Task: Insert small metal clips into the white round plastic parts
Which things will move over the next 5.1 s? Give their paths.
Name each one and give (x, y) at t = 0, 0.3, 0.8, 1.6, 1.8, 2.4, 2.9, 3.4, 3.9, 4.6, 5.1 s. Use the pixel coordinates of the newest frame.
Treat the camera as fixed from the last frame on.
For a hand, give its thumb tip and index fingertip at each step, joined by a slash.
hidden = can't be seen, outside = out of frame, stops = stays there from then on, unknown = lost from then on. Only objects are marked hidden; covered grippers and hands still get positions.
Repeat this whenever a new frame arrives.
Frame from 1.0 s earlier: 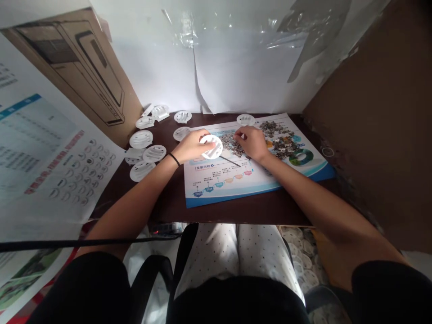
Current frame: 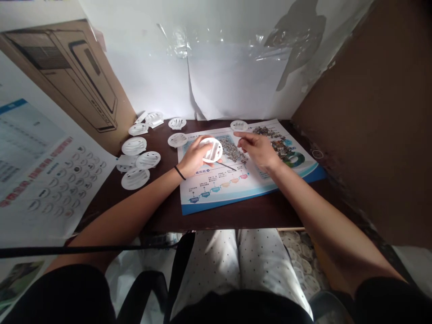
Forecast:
white round plastic part: (211, 150) (212, 150) (213, 146) (218, 156) (219, 158) (219, 160) (219, 160) (217, 159) (216, 156) (216, 154) (205, 145)
small metal clip: (234, 136) (232, 141) (231, 142) (228, 146) (225, 148) hidden hidden hidden hidden hidden hidden
left hand: (215, 144)/(214, 139) (212, 141)/(214, 139) (208, 135)/(220, 135) (212, 141)/(231, 149) (211, 140)/(232, 150) (213, 141)/(233, 150) (211, 139)/(233, 149) (207, 138)/(228, 150) (206, 137)/(227, 146) (210, 137)/(223, 145) (197, 126)/(214, 131)
right hand: (235, 137)/(234, 135) (231, 139)/(233, 139) (231, 142)/(231, 142) (228, 145)/(228, 150) (227, 147)/(227, 151) (227, 149)/(227, 154) (225, 150)/(220, 156) (224, 156)/(215, 158) (223, 150)/(216, 152) (222, 151)/(215, 150) (226, 165)/(226, 168)

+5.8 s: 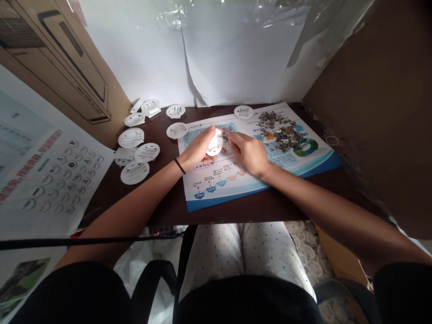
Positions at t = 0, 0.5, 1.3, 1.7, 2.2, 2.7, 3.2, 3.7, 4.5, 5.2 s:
thin metal tool: (226, 137) (224, 135) (224, 136) (223, 136) (224, 135) (224, 134) (240, 129) (222, 137) stops
left hand: (217, 122)/(225, 134) (216, 122)/(226, 133) (219, 125)/(228, 137) (220, 125)/(228, 136) (220, 125)/(228, 136) (210, 120)/(226, 138) (207, 121)/(224, 138) (210, 121)/(224, 132) (212, 122)/(226, 134) (213, 124)/(227, 133)
right hand: (231, 141)/(226, 144) (231, 142)/(226, 144) (229, 142)/(224, 142) (228, 142)/(222, 143) (229, 143)/(222, 143) (229, 137)/(223, 138) (233, 130)/(229, 131) (229, 141)/(226, 144) (228, 144)/(225, 149) (226, 148)/(222, 145)

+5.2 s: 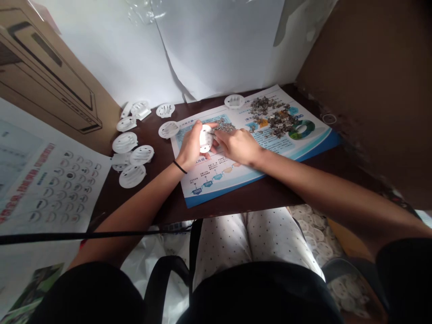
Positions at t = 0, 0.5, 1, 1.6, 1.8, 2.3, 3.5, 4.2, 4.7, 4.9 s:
left hand: (201, 119)/(219, 126) (202, 119)/(218, 126) (202, 120)/(218, 127) (205, 121)/(218, 130) (208, 123)/(219, 130) (210, 124)/(220, 131) (187, 109)/(213, 119) (198, 114)/(214, 122) (202, 117)/(216, 122) (203, 120)/(215, 123)
right hand: (219, 141)/(216, 139) (223, 141)/(218, 141) (221, 142)/(217, 142) (217, 143)/(217, 145) (218, 142)/(217, 147) (220, 140)/(217, 149) (221, 132)/(215, 132) (220, 131)/(214, 135) (218, 135)/(220, 144) (219, 136)/(219, 145)

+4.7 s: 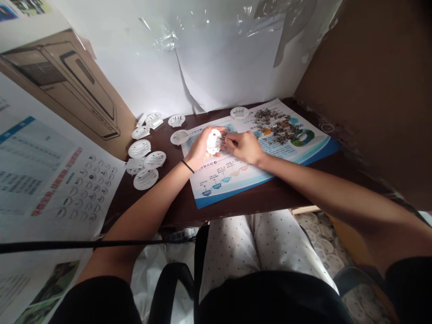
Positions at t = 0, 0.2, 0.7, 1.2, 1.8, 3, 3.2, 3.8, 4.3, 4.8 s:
left hand: (212, 126)/(225, 130) (213, 128)/(224, 131) (213, 130)/(225, 134) (213, 131)/(225, 133) (215, 131)/(226, 132) (210, 128)/(223, 132) (210, 127)/(223, 132) (214, 129)/(226, 132) (203, 121)/(221, 130) (198, 121)/(213, 132)

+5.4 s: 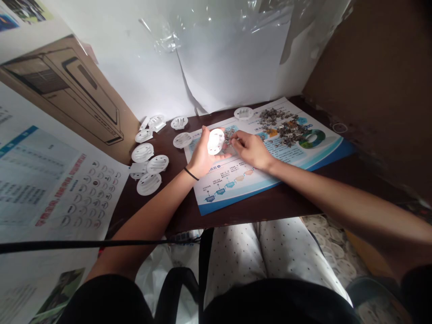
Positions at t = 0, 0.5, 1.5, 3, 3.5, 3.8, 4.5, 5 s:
white round plastic part: (215, 141) (216, 146) (220, 148) (221, 151) (221, 150) (222, 150) (223, 151) (217, 143)
left hand: (202, 124)/(224, 130) (208, 128)/(225, 134) (219, 133)/(229, 137) (218, 134)/(227, 138) (218, 136)/(228, 139) (219, 136)/(229, 140) (220, 137)/(231, 141) (205, 128)/(217, 135)
right hand: (232, 141)/(229, 145) (232, 143)/(233, 151) (232, 145)/(232, 156) (231, 148)/(230, 158) (232, 147)/(229, 157) (231, 147)/(231, 157) (230, 148)/(229, 157) (233, 137)/(230, 146)

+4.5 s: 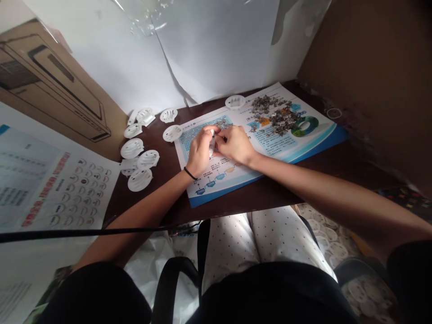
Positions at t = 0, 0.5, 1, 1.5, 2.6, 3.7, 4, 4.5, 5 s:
white round plastic part: (212, 143) (205, 136) (212, 136) (216, 121) (201, 130) (203, 128) (204, 128) (209, 128) (197, 123)
thin metal tool: (217, 135) (219, 131) (220, 128) (229, 119) (223, 130) (217, 136) (217, 136) (218, 138) (212, 146)
left hand: (208, 129)/(220, 133) (191, 120)/(206, 127) (193, 119)/(206, 129) (195, 117)/(199, 119) (204, 130)/(203, 127) (206, 130)/(200, 127) (207, 130)/(199, 127) (212, 137)/(205, 133) (199, 123)/(193, 126)
right hand: (220, 140)/(219, 150) (221, 128)/(220, 138) (217, 128)/(214, 136) (221, 123)/(228, 130) (223, 117)/(228, 125) (221, 140)/(220, 141) (221, 140)/(220, 141) (224, 143)/(223, 142) (218, 148)/(218, 150)

